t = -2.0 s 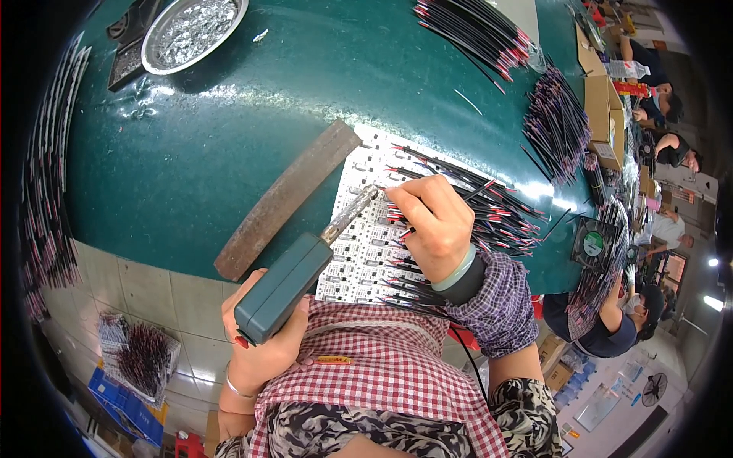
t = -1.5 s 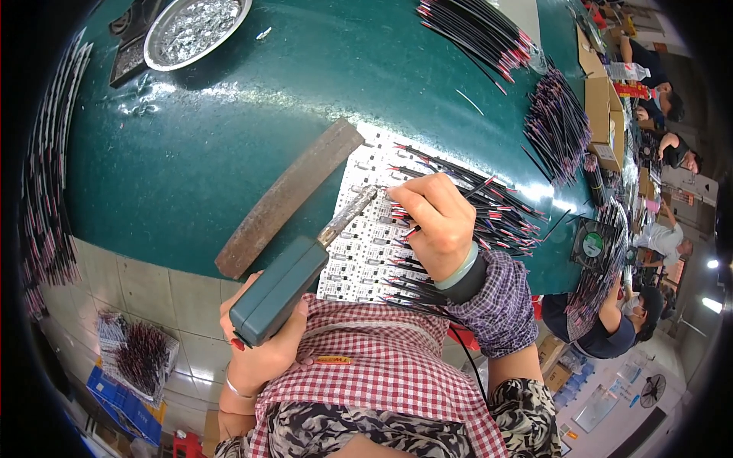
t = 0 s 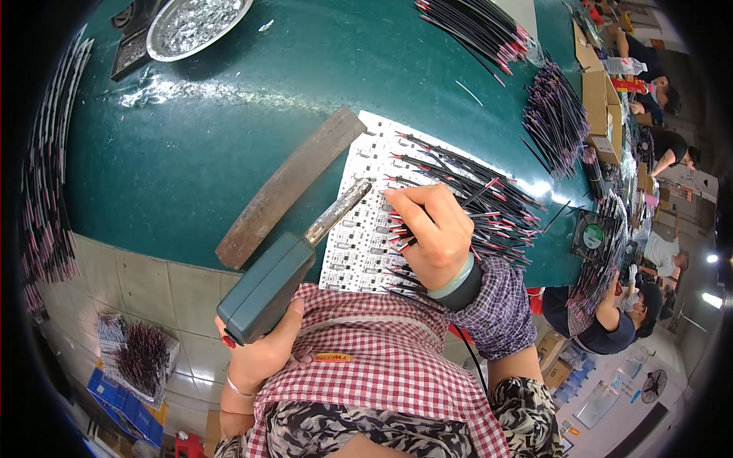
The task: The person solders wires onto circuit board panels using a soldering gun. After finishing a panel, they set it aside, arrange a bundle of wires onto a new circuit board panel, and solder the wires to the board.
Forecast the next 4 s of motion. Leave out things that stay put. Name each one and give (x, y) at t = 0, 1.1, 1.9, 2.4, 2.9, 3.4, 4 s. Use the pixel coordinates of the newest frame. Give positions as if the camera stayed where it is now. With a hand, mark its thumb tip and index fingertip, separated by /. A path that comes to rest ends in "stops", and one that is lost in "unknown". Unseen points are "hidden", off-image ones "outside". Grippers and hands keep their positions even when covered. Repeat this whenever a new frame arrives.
dark green soldering gun: (271, 282) (275, 288) (279, 293) (275, 298) (266, 297) (263, 297) (282, 301)
small bunch of black wires with red tips: (463, 204) (463, 207) (464, 209) (466, 204) (476, 231) (462, 222) (461, 227)
left hand: (299, 301)/(290, 288) (294, 307)/(288, 291) (295, 313)/(290, 296) (296, 318)/(292, 305) (295, 317)/(288, 309) (291, 316)/(283, 305) (296, 320)/(291, 305)
right hand: (409, 221)/(392, 192) (416, 222)/(393, 196) (410, 217)/(394, 200) (415, 220)/(394, 199) (439, 237)/(425, 199) (413, 237)/(387, 210) (405, 239)/(388, 214)

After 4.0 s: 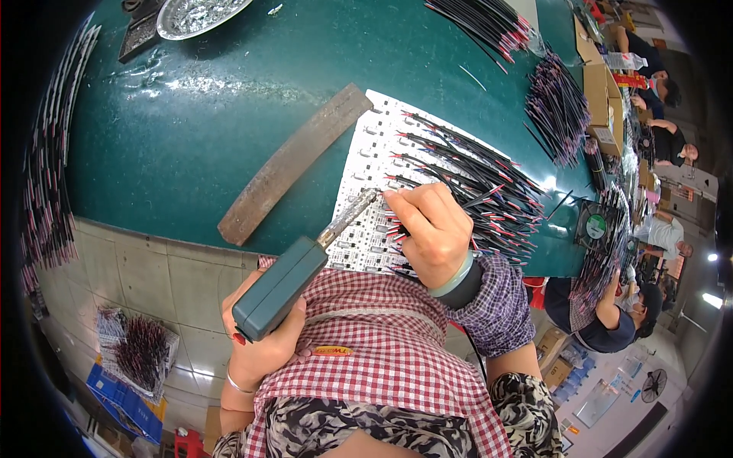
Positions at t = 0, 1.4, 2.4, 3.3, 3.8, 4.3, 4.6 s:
dark green soldering gun: (284, 283) (284, 291) (260, 297) (274, 298) (276, 300) (281, 303) (274, 307)
small bunch of black wires with red tips: (466, 207) (465, 209) (460, 215) (457, 221) stops
left hand: (298, 304)/(293, 287) (298, 312)/(293, 296) (291, 314)/(282, 302) (294, 318)/(288, 305) (294, 320)/(291, 304) (294, 323)/(290, 308) (293, 327)/(289, 313)
right hand: (410, 220)/(393, 193) (415, 218)/(391, 196) (405, 237)/(383, 202) (408, 241)/(385, 212) (409, 241)/(385, 214) (403, 240)/(386, 218) (410, 242)/(385, 217)

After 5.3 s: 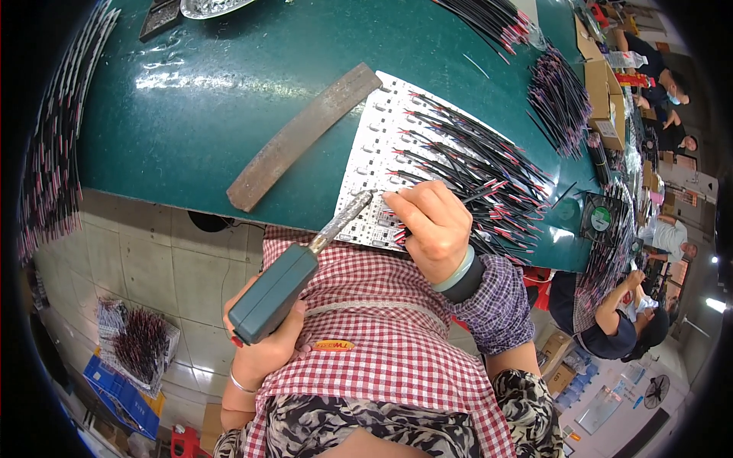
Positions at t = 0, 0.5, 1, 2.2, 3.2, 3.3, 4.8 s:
dark green soldering gun: (277, 289) (260, 288) (268, 292) (283, 296) (262, 303) (262, 304) (283, 308)
small bunch of black wires with red tips: (463, 202) (465, 208) (458, 211) (456, 212) (455, 212) (455, 213) (454, 229)
left hand: (297, 309)/(294, 294) (291, 304)/(283, 291) (292, 307)/(285, 297) (298, 315)/(293, 302) (292, 321)/(285, 309) (292, 321)/(285, 308) (296, 327)/(293, 313)
right hand: (407, 217)/(394, 196) (411, 225)/(402, 183) (405, 235)/(390, 208) (402, 238)/(389, 210) (409, 235)/(387, 212) (410, 235)/(387, 211) (400, 252)/(385, 227)

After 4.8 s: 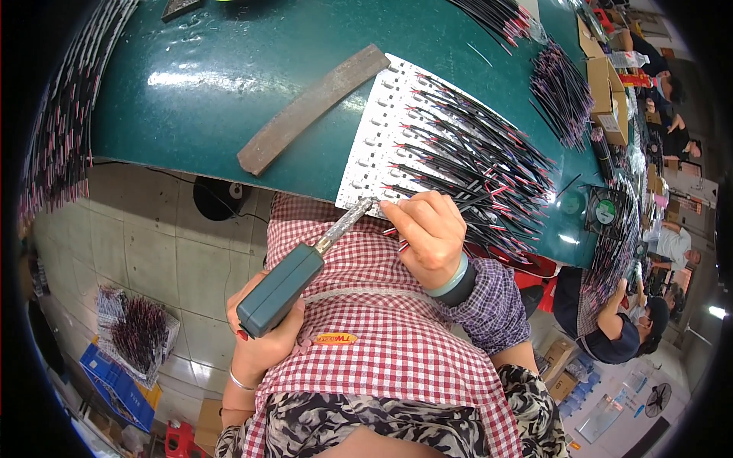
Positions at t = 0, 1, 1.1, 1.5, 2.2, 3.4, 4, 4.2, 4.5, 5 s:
dark green soldering gun: (284, 285) (284, 287) (284, 288) (275, 290) (236, 287) (184, 206) (214, 150) (222, 153) (211, 173) (209, 182)
left hand: (297, 305)/(294, 291) (296, 308)/(294, 295) (296, 310)/(292, 296) (293, 308)/(287, 293) (278, 303)/(256, 272) (233, 241)/(232, 219) (268, 186)/(247, 141) (272, 191)/(273, 166) (262, 209)/(271, 200) (260, 219)/(270, 214)
right hand: (406, 231)/(391, 202) (407, 227)/(390, 204) (407, 227)/(390, 204) (408, 224)/(390, 203) (406, 219)/(390, 201) (414, 11)/outside (529, 111)/(535, 103) (526, 102)/(531, 96) (520, 93)/(524, 92) (529, 95)/(530, 91)

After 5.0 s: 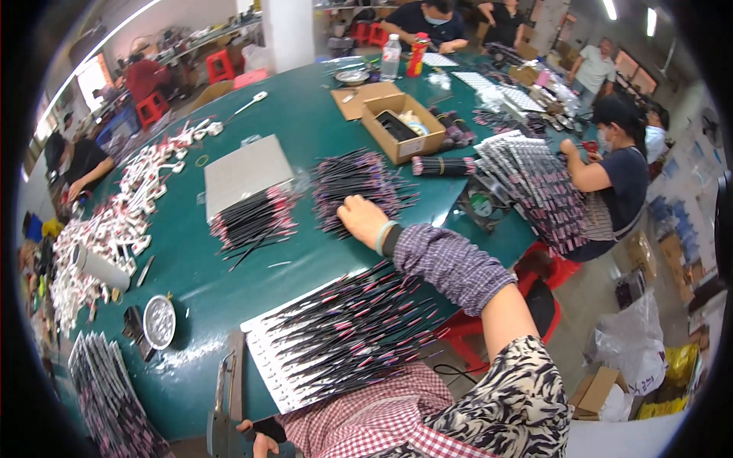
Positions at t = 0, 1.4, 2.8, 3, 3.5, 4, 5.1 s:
dark green soldering gun: (222, 429) (228, 398) (235, 393) (245, 393) (250, 391) (249, 398) (255, 391)
bundle of black wires with purple and red tips: (357, 215) (310, 286) (307, 303) stops
flat rusty metal bar: (236, 373) (241, 359) (205, 364) stops
left hand: (257, 433)/(256, 430) (255, 403)/(240, 389) (256, 402)/(241, 387) (264, 402)/(249, 387) (264, 397)/(257, 394) stops
right hand: (347, 219)/(346, 215) (283, 297)/(280, 292) (292, 323)/(270, 321) (291, 325)/(271, 322) stops

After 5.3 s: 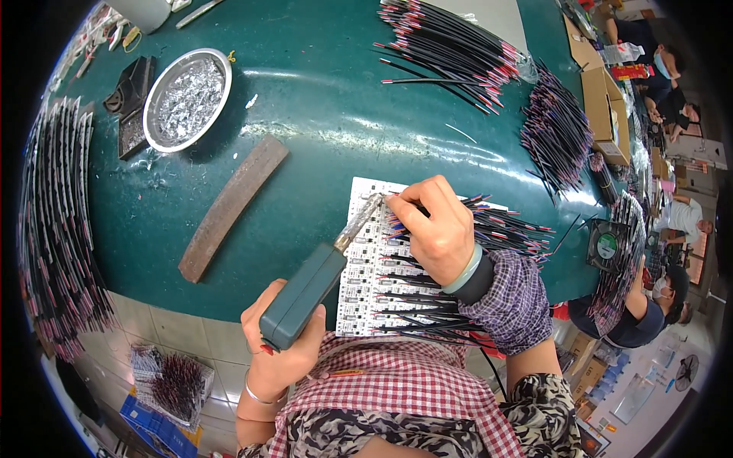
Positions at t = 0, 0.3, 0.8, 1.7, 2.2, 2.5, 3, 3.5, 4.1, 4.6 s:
dark green soldering gun: (306, 292) (301, 294) (299, 296) (289, 305) (303, 307) (292, 313) (303, 312) (279, 319) (291, 323) (296, 325)
bundle of black wires with purple and red tips: (466, 209) (466, 209) (465, 207) (470, 230) (469, 231) (469, 230) (469, 229) (477, 245) (465, 248) (464, 247)
left hand: (314, 308)/(309, 303) (314, 310)/(309, 299) (312, 314)/(305, 303) (313, 324)/(302, 306) (314, 325)/(309, 316) (310, 328)/(304, 310) (313, 330)/(308, 321) (307, 340)/(291, 310) (312, 336)/(304, 324) (312, 341)/(308, 327)

